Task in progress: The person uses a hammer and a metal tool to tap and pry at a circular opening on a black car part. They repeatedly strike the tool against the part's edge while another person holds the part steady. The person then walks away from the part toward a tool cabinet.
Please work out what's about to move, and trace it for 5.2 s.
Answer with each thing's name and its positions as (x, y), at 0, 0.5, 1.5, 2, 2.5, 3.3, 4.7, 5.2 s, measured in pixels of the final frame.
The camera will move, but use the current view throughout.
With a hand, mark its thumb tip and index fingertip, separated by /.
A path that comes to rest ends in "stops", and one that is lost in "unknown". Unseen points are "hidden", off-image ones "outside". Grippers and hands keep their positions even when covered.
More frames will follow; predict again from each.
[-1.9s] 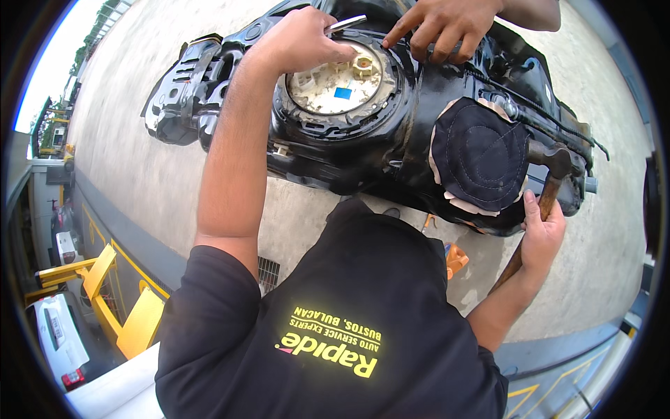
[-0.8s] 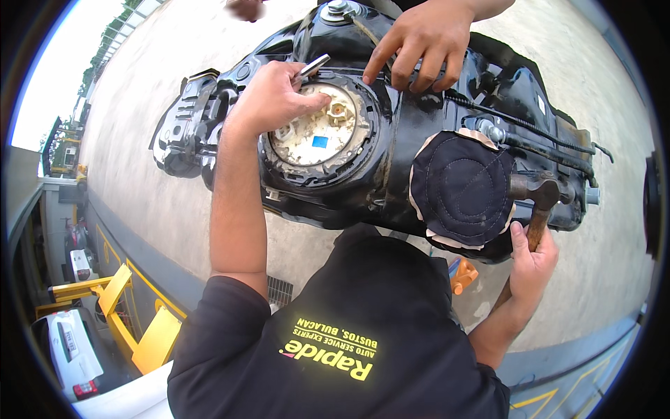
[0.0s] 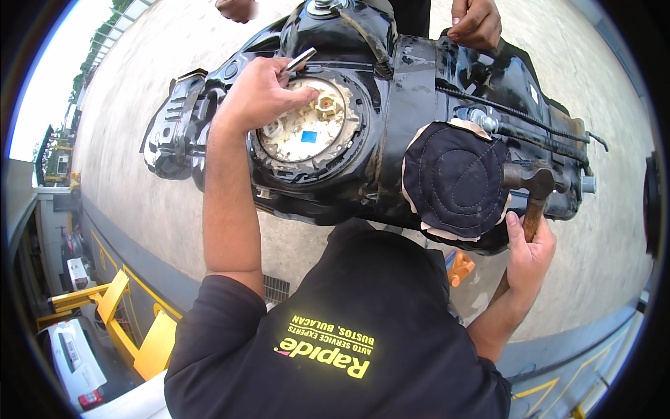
ball-peen hammer with wooden handle: (533, 216) (532, 215) (537, 207) (514, 202) (518, 197) (524, 190) (531, 207) (527, 227)
slim chrome metal chisel tool: (291, 66) (291, 66) hidden hidden hidden hidden (162, 170) (177, 126)
left hand: (312, 94)/(286, 90) (313, 94)/(286, 90) (314, 84)/(301, 82) (320, 76)/(309, 83) (320, 86)/(310, 77) (320, 80)/(302, 76) (165, 175)/(168, 165) (177, 126)/(183, 116)
right hand: (512, 215)/(516, 215) (515, 212)/(517, 225) (509, 198)/(520, 198) (486, 188)/(503, 177) unknown

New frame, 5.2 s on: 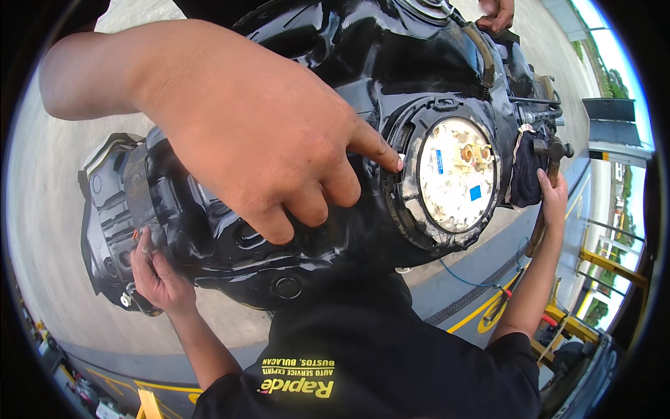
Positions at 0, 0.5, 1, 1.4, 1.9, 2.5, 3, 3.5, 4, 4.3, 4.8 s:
ball-peen hammer with wooden handle: (553, 176) (552, 176) (552, 177) (553, 176) (553, 177) (553, 176) (554, 183) (477, 295) (441, 326) (419, 350) (412, 315)
slim chrome metal chisel tool: (148, 252) (146, 256) (145, 260) (145, 258) (145, 255) (146, 253) (230, 262) (403, 299) (400, 268) (411, 254) (415, 246)
left hand: (149, 252)/(143, 229) (151, 262)/(140, 237) (149, 264)/(142, 240) (153, 263)/(144, 245) (150, 261)/(141, 236) (154, 258)/(147, 231) (236, 260)/(261, 239) (386, 295)/(409, 296) (382, 267)/(412, 261) (391, 250)/(416, 244) (397, 245)/(419, 241)
right hand: (540, 170)/(539, 164) (541, 169)/(540, 173) (541, 171)/(539, 173) (541, 171)/(540, 175) (541, 171)/(540, 175) (540, 172)/(539, 174) (547, 184)/(545, 180) (470, 294)/(470, 287) (423, 331)/(431, 312) (396, 352)/(406, 337) (392, 330)/(393, 317)

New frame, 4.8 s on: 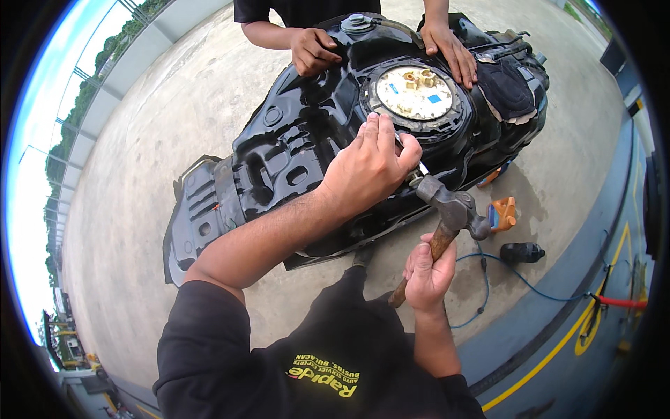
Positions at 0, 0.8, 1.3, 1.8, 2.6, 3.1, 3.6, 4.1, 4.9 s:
ball-peen hammer with wooden handle: (443, 235) (439, 230) (452, 234) (452, 223) (443, 225) (451, 245) (477, 293) (467, 284) (534, 266)
slim chrome metal chisel tool: (404, 148) (404, 145) (403, 148) (407, 138) (406, 145) (399, 150) (244, 165) (294, 159) (501, 135)
left hand: (393, 154)/(400, 138) (391, 147)/(397, 133) (393, 142)/(396, 131) (397, 141)/(399, 128) (399, 146)/(398, 132) (386, 147)/(394, 137) (256, 146)/(250, 134) (311, 150)/(307, 132) (524, 148)/(510, 140)
right hand: (425, 252)/(427, 245) (425, 244)/(426, 241) (426, 232)/(428, 230) (437, 237)/(439, 234) (428, 230)/(430, 228) (432, 251)/(431, 248) (468, 289)/(469, 288) (457, 283)/(460, 277) (529, 262)/(525, 262)

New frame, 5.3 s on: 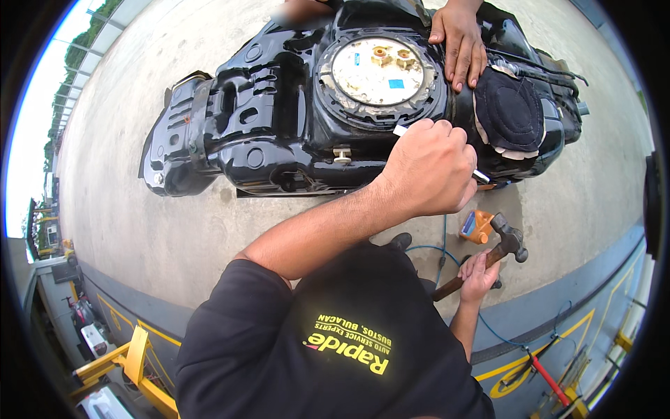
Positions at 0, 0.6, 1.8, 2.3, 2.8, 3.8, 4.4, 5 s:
ball-peen hammer with wooden handle: (491, 259) (484, 262) (481, 202) (484, 211) (498, 217) (496, 215) (493, 160) (465, 181)
slim chrome metal chisel tool: (442, 154) (445, 143) (432, 137) (430, 137) (431, 134) (436, 131) (444, 143) (404, 125)
left hand: (462, 178)/(451, 166) (448, 158)/(436, 149) (437, 147)/(432, 141) (433, 144)/(433, 138) (432, 142)/(430, 137) (436, 137)/(435, 131) (446, 148)/(433, 146) (415, 127)/(398, 124)
right hand: (486, 254)/(482, 253) (485, 264)/(474, 258) (494, 209)/(470, 212) (495, 218)/(469, 217) (499, 220)/(471, 221) (507, 221)/(477, 220) (460, 153)/(459, 146) (468, 189)/(441, 189)

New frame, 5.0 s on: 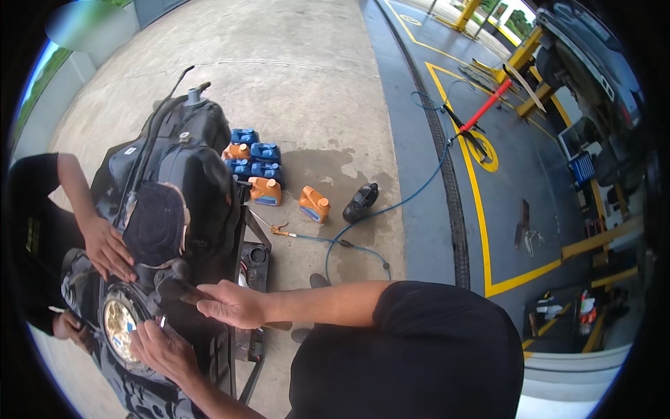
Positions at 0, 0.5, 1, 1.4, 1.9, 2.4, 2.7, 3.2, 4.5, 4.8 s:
ball-peen hammer with wooden handle: (199, 299) (203, 313) (210, 303) (219, 298) (236, 279) (242, 274) (218, 294) (229, 284) (229, 293) (274, 253)
slim chrome metal chisel tool: (159, 327) (155, 330) (151, 332) (165, 326) (164, 324) (163, 326) (165, 324) (164, 323) (167, 324) (190, 325)
left hand: (161, 320)/(158, 330) (152, 319)/(142, 319) (157, 327)/(153, 331) (165, 313)/(163, 325) (162, 310)/(161, 321) (164, 314)/(163, 325) (166, 313)/(164, 324) (165, 312)/(163, 323) (167, 315)/(166, 326) (189, 313)/(184, 325)
right hand: (199, 307)/(208, 315) (213, 323)/(219, 323) (212, 309)/(218, 316) (216, 303)/(226, 315) (232, 284)/(240, 297) (248, 272)/(239, 290) (225, 298)/(229, 314) (232, 291)/(234, 304) (230, 297)/(243, 310) (277, 258)/(280, 266)

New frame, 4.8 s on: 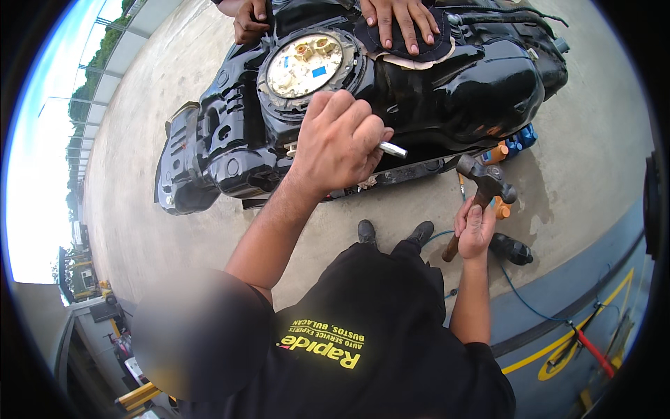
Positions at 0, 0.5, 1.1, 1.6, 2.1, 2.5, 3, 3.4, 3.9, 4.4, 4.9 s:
ball-peen hammer with wooden handle: (481, 200) (523, 213) (530, 57) (511, 39) (518, 44) (504, 45) (507, 38) (549, 50) (569, 66) (502, 102) (411, 230)
slim chrome metal chisel tool: (374, 144) (280, 205) (219, 145) (229, 145) (227, 149) (221, 148) (207, 78) (304, 5) (237, 189) (235, 277) (237, 302)
left hand: (385, 136)/(370, 137) (288, 194)/(278, 205) (226, 130)/(220, 145) (233, 131)/(228, 144) (230, 135)/(226, 147) (223, 134)/(226, 149) (216, 86)/(225, 94) outside/(299, 6) (222, 166)/(236, 177) (350, 308)/(356, 309) (230, 296)/(236, 297)
right hand: (480, 207)/(466, 209) (517, 217)/(515, 212) (521, 55)/(529, 42) (508, 43)/(515, 33) (517, 53)/(521, 41) (502, 48)/(502, 34) (503, 42)/(506, 27) (550, 59)/(546, 48) (570, 74)/(568, 70) (501, 117)/(498, 117) (392, 235)/(409, 231)

